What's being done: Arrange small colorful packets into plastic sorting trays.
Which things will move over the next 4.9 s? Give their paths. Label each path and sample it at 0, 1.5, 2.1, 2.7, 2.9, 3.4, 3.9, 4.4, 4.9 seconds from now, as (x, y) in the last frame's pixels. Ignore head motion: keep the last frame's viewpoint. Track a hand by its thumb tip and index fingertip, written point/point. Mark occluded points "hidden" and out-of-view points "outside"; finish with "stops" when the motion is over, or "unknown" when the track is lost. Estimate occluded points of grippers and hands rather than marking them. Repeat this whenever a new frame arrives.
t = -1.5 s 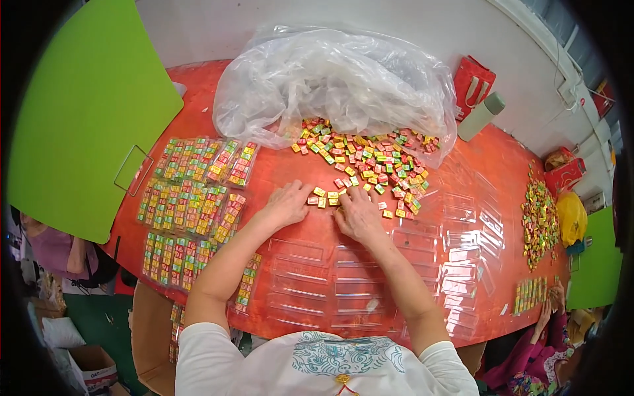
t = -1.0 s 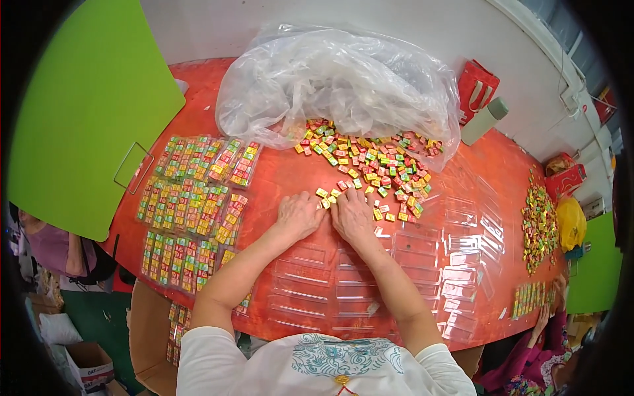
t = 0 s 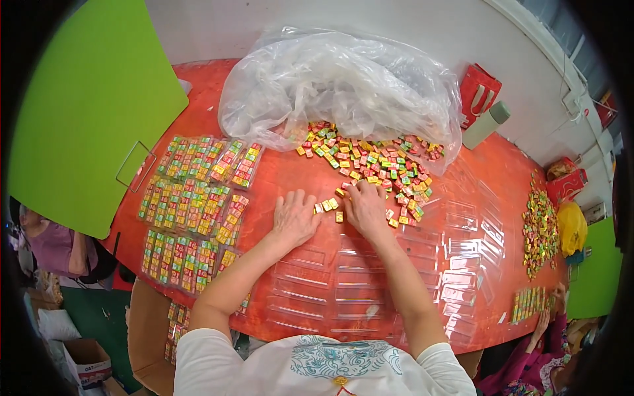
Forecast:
clear plastic tray: hidden hidden hidden (361, 241) (361, 241) (323, 239) (313, 241) stops
row of small colorful packets: (326, 206) (322, 205) (323, 204) (313, 207) (313, 207) (312, 208) (308, 210) (307, 209) (315, 237)
left hand: (321, 215)/(313, 203) (320, 211)/(318, 201) (321, 212)/(319, 200) (297, 211)/(297, 190) (282, 223)/(283, 204) (296, 224)/(296, 206) (297, 222)/(297, 202) (299, 216)/(299, 205) (302, 241)/(307, 223)
right hand: (347, 200)/(350, 192) (351, 184)/(355, 180) (331, 186)/(334, 183) (350, 208)/(352, 200) (344, 219)/(345, 210) (335, 230)/(335, 224) (327, 212)/(321, 197) (318, 212)/(319, 204) (329, 239)/(329, 228)

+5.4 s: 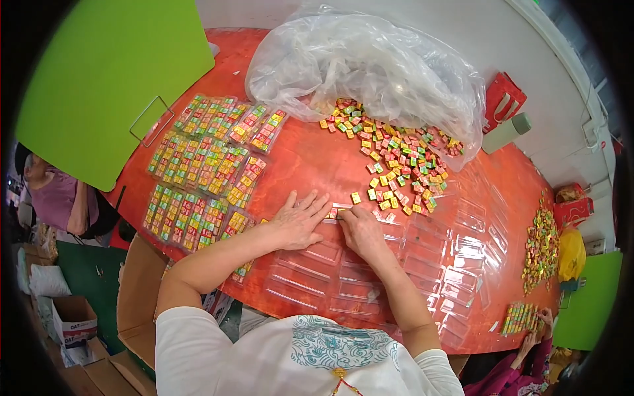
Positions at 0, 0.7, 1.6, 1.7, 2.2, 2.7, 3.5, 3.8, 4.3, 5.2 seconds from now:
clear plastic tray: (330, 213) (328, 213) (321, 200) (321, 200) (315, 197) (318, 193) (233, 148) (252, 176) (283, 188) (287, 180)
row of small colorful packets: (333, 213) (331, 212) (324, 200) (324, 199) (315, 198) (324, 191) (235, 146) (257, 171) (288, 180) (280, 183)
left hand: (319, 239)/(329, 203) (330, 230)/(344, 204) (326, 208)/(334, 182) (325, 204)/(331, 178) (313, 174)/(316, 159) (313, 198)/(328, 177) (236, 162)/(237, 139) (257, 183)/(259, 158) (285, 193)/(286, 171) (286, 186)/(296, 165)
right hand: (344, 220)/(345, 215) (378, 204)/(383, 203) (340, 192)/(345, 189) (340, 192)/(344, 189) (347, 193)/(348, 189) (374, 186)/(375, 184) (374, 186)/(374, 185) (373, 187)/(374, 185) (373, 187)/(374, 185) (380, 186)/(378, 183)

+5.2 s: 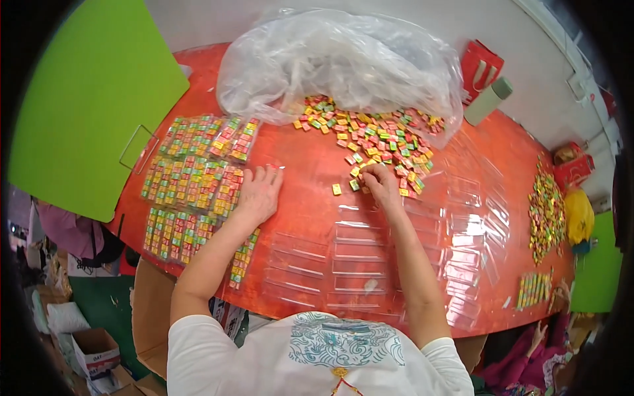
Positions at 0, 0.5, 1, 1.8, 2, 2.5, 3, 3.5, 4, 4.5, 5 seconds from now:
clear plastic tray: (269, 185) (257, 192) stops
row of small colorful packets: hidden hidden (351, 176) (344, 183) (346, 184) (340, 184) (346, 185) (353, 185) (353, 185) (345, 184) (344, 184)
left hand: (271, 191)/(277, 169) (320, 203)/(327, 180) (343, 179)/(345, 161) (339, 186)/(339, 176) (343, 172)/(341, 160) (326, 183)/(318, 176) (339, 193)/(337, 175) (348, 191)/(346, 179) (345, 191)/(343, 180) (329, 192)/(332, 172) (334, 194)/(333, 173)
right hand: (363, 176)/(361, 174) (367, 210)/(369, 200) (359, 179)/(365, 174) (352, 190)/(351, 183) (362, 180)/(365, 173) (355, 186)/(361, 182) (361, 177)/(367, 173) (371, 178)/(374, 176) (365, 196)/(369, 187) (360, 194)/(362, 176) (349, 189)/(358, 176)

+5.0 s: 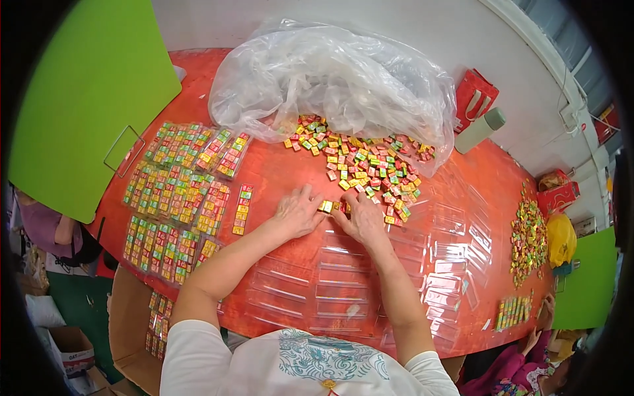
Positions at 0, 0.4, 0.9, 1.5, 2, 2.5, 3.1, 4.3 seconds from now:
clear plastic tray: (345, 227) (345, 227) (345, 227) (345, 227) (350, 247) (328, 225) (324, 222) (332, 228)
row of small colorful packets: (331, 207) (330, 206) (335, 205) (348, 237) (347, 243) (326, 222) (322, 221) (332, 227)
left hand: (320, 216)/(321, 195) (321, 215)/(322, 198) (319, 211)/(326, 198) (333, 242)/(337, 228) (330, 242)/(338, 231) (313, 220)/(317, 210) (309, 224)/(313, 211) (310, 231)/(318, 207)
right hand: (336, 212)/(346, 199) (336, 207)/(349, 200) (342, 212)/(346, 203) (356, 244)/(360, 233) (362, 250)/(367, 242) (344, 228)/(348, 221) (333, 231)/(329, 223) (354, 233)/(355, 228)

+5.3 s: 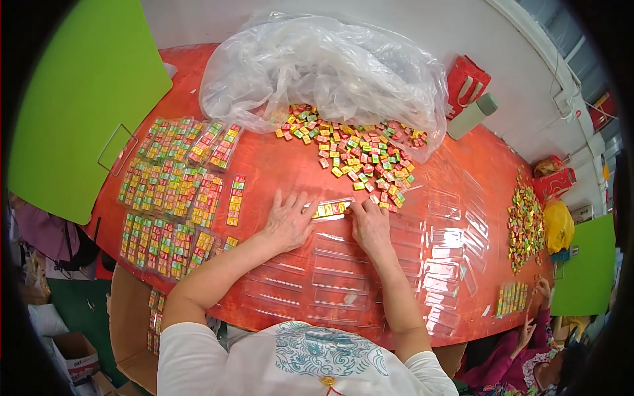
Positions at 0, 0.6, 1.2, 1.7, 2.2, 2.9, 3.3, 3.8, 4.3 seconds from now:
clear plastic tray: (328, 210) (328, 208) (333, 207) (330, 205) (296, 205) (237, 195) stops
row of small colorful packets: (328, 210) (331, 208) (335, 207) (333, 204) (303, 200) (236, 184) (237, 197) stops
bunch of small colorful packets: hidden hidden hidden hidden hidden hidden (318, 145) (334, 186) (316, 199)
left hand: (311, 224)/(317, 197) (318, 221)/(325, 197) (319, 220)/(325, 197) (318, 218)/(323, 195) (295, 214)/(298, 192) (251, 205)/(238, 182) (325, 162)/(331, 136) (336, 192)/(341, 177) (293, 188)/(299, 172)
right hand: (355, 215)/(352, 203) (352, 204)/(357, 202) (354, 199)/(361, 198) (355, 198)/(358, 199) (344, 197)/(345, 190) (341, 198)/(341, 195) (345, 187)/(346, 187) (349, 184)/(349, 182) (340, 192)/(341, 184)

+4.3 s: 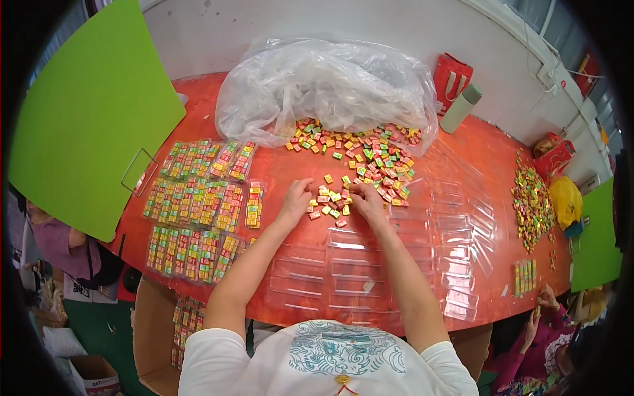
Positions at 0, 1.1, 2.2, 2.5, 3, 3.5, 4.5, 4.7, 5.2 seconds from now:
bunch of small colorful packets: (330, 202) (323, 210) (318, 213) (317, 214) (319, 214) (321, 212) (321, 213) (316, 213) (316, 213)
left hand: (308, 194)/(312, 180) (313, 217)/(307, 208) (311, 220)/(307, 208) (308, 219)/(304, 207) (316, 223)/(316, 208) (319, 219)/(321, 205) (320, 203)/(323, 190) (319, 197)/(318, 189) (298, 216)/(294, 207)
right hand: (351, 194)/(351, 187) (326, 222)/(326, 216) (325, 220)/(328, 212) (329, 211)/(331, 203) (327, 211)/(330, 206) (331, 210)/(335, 205) (338, 207)/(342, 201) (341, 200)/(343, 192) (348, 201)/(351, 197)

